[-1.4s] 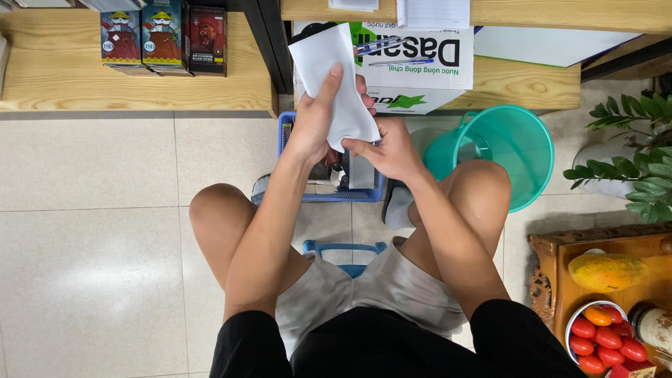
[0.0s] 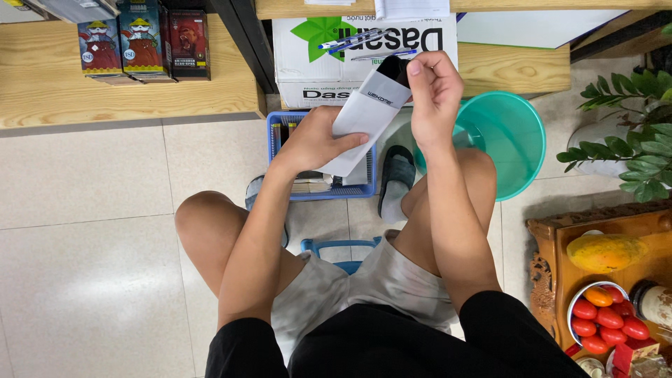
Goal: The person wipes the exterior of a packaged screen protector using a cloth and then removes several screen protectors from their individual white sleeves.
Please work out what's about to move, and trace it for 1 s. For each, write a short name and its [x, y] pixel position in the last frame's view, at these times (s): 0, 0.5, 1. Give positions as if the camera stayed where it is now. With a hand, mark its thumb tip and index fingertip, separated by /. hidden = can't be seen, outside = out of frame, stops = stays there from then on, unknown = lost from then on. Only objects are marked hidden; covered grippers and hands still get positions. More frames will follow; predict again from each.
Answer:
black screen protector: [384, 86] [370, 96] [350, 60]
left hand: [363, 138]/[359, 134] [365, 106]/[371, 108] [346, 84]/[355, 84]
right hand: [414, 62]/[413, 73] [388, 75]/[383, 79] [371, 91]/[366, 87]

